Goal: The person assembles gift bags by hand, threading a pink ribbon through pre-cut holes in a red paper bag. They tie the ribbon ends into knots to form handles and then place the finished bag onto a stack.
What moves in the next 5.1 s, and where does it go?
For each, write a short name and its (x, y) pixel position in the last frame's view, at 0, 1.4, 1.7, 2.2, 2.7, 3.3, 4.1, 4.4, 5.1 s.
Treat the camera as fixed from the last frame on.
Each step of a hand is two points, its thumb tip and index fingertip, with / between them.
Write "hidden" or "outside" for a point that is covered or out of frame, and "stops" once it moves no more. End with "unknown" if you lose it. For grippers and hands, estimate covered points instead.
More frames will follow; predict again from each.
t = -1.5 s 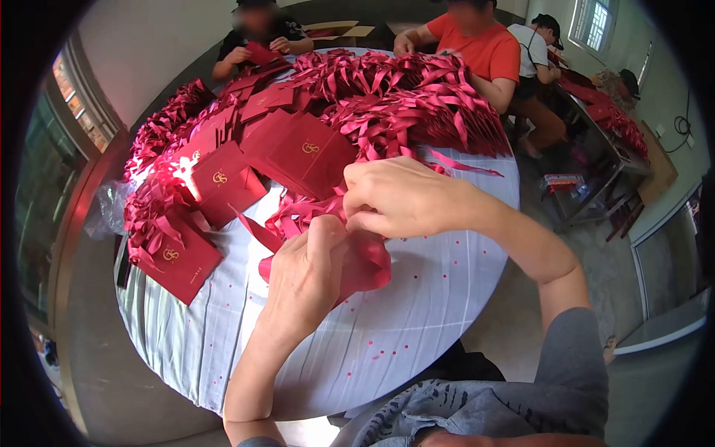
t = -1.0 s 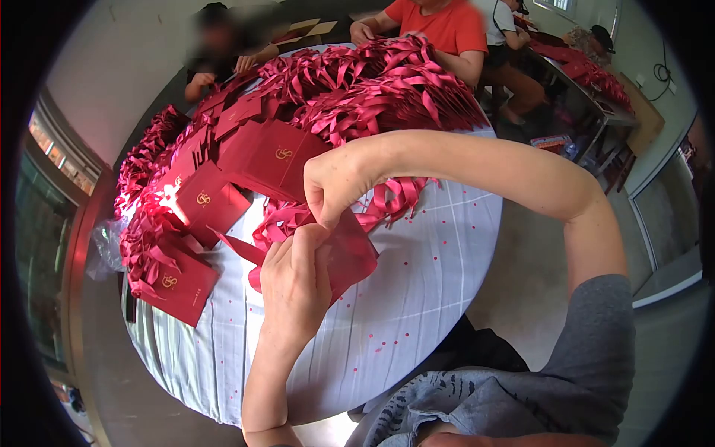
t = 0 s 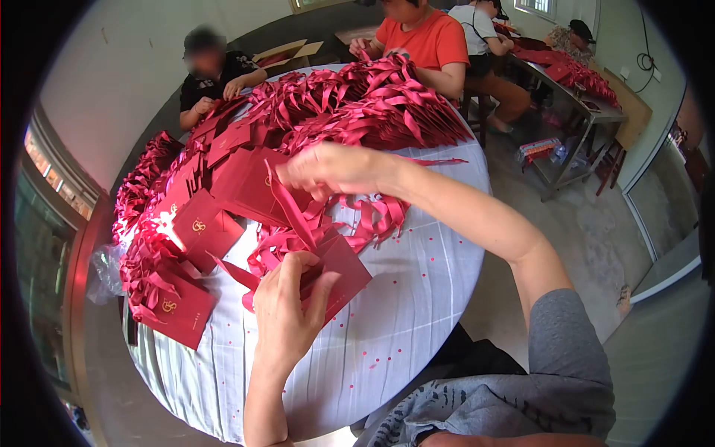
red paper gift bag: (335, 275) (314, 295) (334, 306) (344, 318) (346, 326) (345, 326) (337, 342) (338, 339) (328, 323)
pink satin ribbon: (299, 221) (299, 278) (312, 287) (317, 301) (318, 312) (318, 311) (308, 315) (309, 312) (301, 296)
left hand: (324, 276)/(313, 266) (214, 290)/(219, 290) (238, 299)/(259, 299) (279, 308)/(293, 306) (287, 330)/(298, 311) (290, 314)/(288, 315) (264, 328)/(267, 341) (261, 327)/(268, 340) (282, 315)/(271, 298)
right hand: (280, 172)/(286, 193) (289, 224)/(287, 228) (299, 236)/(301, 248) (305, 254)/(314, 264) (306, 269)/(313, 278) (306, 268)/(316, 272) (308, 284)/(321, 283) (308, 276)/(320, 275) (311, 257)/(331, 254)

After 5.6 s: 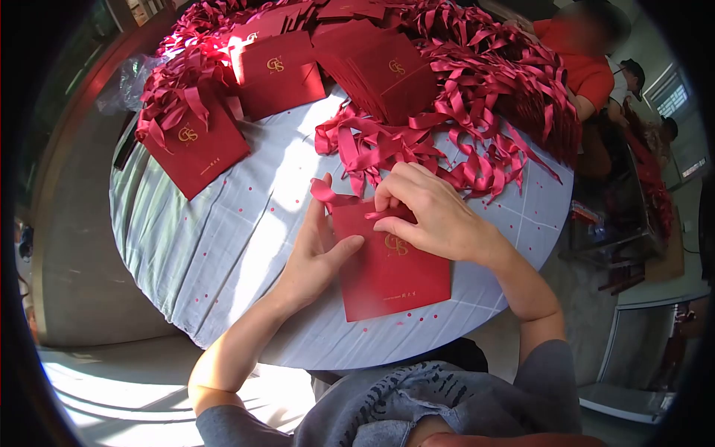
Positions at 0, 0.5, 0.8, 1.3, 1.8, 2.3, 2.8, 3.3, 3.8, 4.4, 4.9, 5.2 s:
red paper gift bag: (391, 263) (394, 270) (393, 271) (394, 273) (398, 276) (401, 282) (401, 272) (408, 273) (405, 263) (400, 277) (397, 279) (385, 275)
pink satin ribbon: (378, 215) (378, 224) (374, 224) (382, 229) (390, 235) (390, 237) (400, 229) (415, 235) (405, 225) (388, 233) (383, 236) (376, 229)
left hand: (363, 238)/(329, 177) (360, 245)/(332, 179) (361, 248)/(332, 181) (365, 251)/(349, 192) (364, 257)/(339, 195) (365, 255)/(332, 190) (363, 252)/(331, 185) (373, 263)/(348, 191) (370, 254)/(341, 188) (314, 190)/(296, 152) (296, 181)/(279, 129) (277, 163)/(252, 122)
right hand: (382, 222)/(387, 204) (383, 223)/(388, 215) (378, 229)/(380, 224) (374, 205)/(382, 197) (355, 214)/(359, 213) (347, 211)/(348, 209) (424, 202)/(425, 227) (445, 151)/(432, 161) (448, 155)/(417, 171) (406, 208)/(399, 210) (402, 214)/(391, 210) (402, 214)/(388, 207)

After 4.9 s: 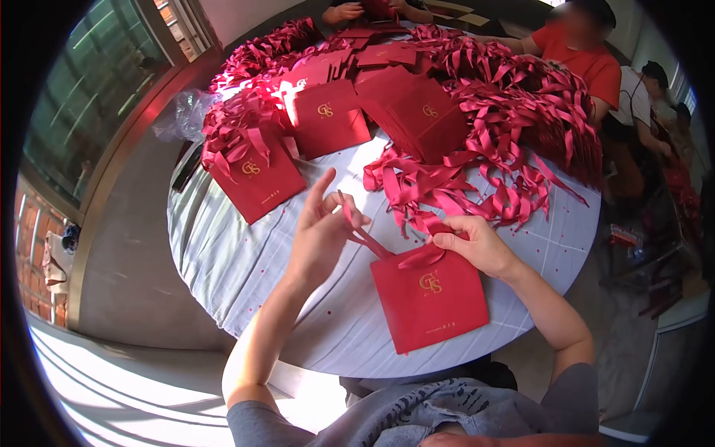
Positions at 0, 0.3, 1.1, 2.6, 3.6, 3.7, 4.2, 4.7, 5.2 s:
red paper gift bag: (430, 295) (421, 292) (429, 296) (425, 303) (422, 304) (423, 304) (426, 301) (428, 299) (371, 242)
pink satin ribbon: (419, 258) (415, 252) (414, 263) (414, 260) (403, 261) (377, 247) (416, 261) (420, 263) (360, 212)
left hand: (348, 211)/(333, 169) (332, 196)/(310, 162) (445, 328)/(465, 283) (442, 328)/(460, 293) (441, 328)/(458, 292) (441, 328)/(459, 292) (443, 326)/(462, 291) (442, 328)/(465, 299) (299, 216)/(320, 221)
right hand: (435, 240)/(427, 237) (436, 239)/(424, 234) (454, 201)/(450, 211) (437, 266)/(439, 259) (392, 246)/(403, 239) (379, 251)/(398, 245) (400, 220)/(412, 219) (449, 250)/(459, 250) (401, 198)/(401, 192)

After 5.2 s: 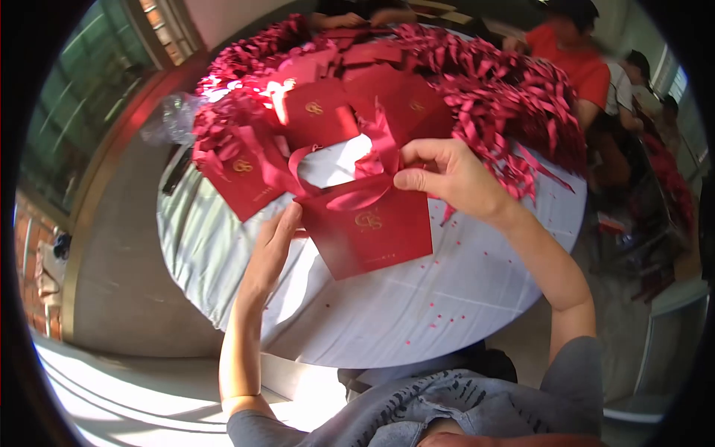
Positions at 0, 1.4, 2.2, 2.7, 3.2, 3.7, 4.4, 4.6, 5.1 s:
red paper gift bag: (369, 227) (255, 179) stops
pink satin ribbon: (357, 198) (237, 154) stops
red paper gift bag: (408, 106) (422, 105) (396, 191) (411, 208) (408, 208) (444, 240) (433, 245) (422, 243) (315, 188)
left hand: (296, 206)/(316, 212) (384, 111)/(382, 86) (339, 223)/(379, 178) (376, 232)/(381, 193) (364, 216)/(386, 191) (409, 260)/(426, 227) (410, 291)/(429, 272) (390, 278)/(404, 264) (273, 211)/(269, 199)
right hand: (397, 183)/(395, 179) (437, 129)/(436, 121) (403, 236)/(404, 229) (417, 208)/(408, 185) (420, 187)/(400, 162) (476, 241)/(468, 217) (458, 262)/(461, 225) (448, 266)/(448, 225) (393, 203)/(390, 195)

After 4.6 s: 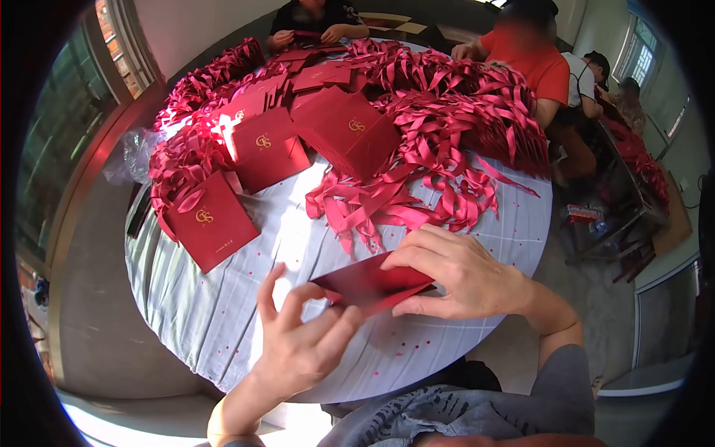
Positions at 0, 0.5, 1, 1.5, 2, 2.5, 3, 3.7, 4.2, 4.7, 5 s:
red paper gift bag: (373, 284) (263, 233) (350, 237) (368, 237) (365, 233) (380, 221) (365, 261) (388, 257) (393, 249) (368, 249) (348, 232)
pink satin ribbon: hidden (344, 235) (364, 245) (371, 257) (384, 263) (380, 260) (396, 279) (392, 286) (386, 263) (370, 252) (348, 252)
left hand: (344, 323)/(355, 310) (224, 262)/(220, 251) (296, 249)/(303, 237) (318, 257)/(326, 243) (336, 269)/(342, 246) (346, 269)/(355, 240) (340, 270)/(344, 251) (348, 267)/(350, 251) (353, 264)/(366, 248) (331, 255)/(331, 241) (314, 247)/(312, 233)
right hand: (400, 307)/(396, 266) (347, 236)/(343, 229) (344, 249)/(344, 246) (346, 255)/(355, 251) (357, 260)/(365, 261) (363, 250)/(371, 247) (368, 239)/(370, 229) (359, 245)/(358, 250) (311, 193)/(315, 196) (350, 177)/(363, 176) (363, 267)/(368, 250)

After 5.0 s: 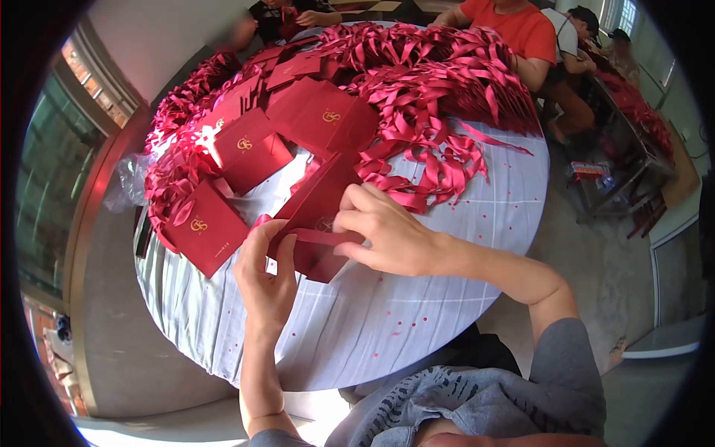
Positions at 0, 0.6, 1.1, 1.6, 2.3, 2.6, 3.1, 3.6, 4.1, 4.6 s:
red paper gift bag: (320, 218) (337, 235) (344, 237) (353, 216) (356, 217) (357, 199) (358, 232) (373, 264) (375, 254) (373, 253)
pink satin ribbon: (324, 237) (368, 233) (388, 208) (386, 281) (394, 273) (399, 275) (381, 287) (400, 290) (384, 300) (391, 295)
left hand: (289, 237)/(284, 224) (303, 228)/(294, 227) (323, 212)/(321, 197) (330, 195)/(329, 183) (341, 207)/(346, 186) (344, 212)/(348, 191) (338, 219)/(353, 187) (353, 244)/(355, 204) (347, 245)/(350, 224) (349, 251)/(357, 236)
right hand: (341, 251)/(343, 232) (420, 244)/(421, 237) (461, 195)/(458, 187) (396, 211)/(391, 209) (372, 204)/(374, 216) (374, 204)/(378, 215) (366, 216)/(372, 204) (379, 246)/(387, 217) (363, 225)/(377, 226) (367, 236)/(371, 235)

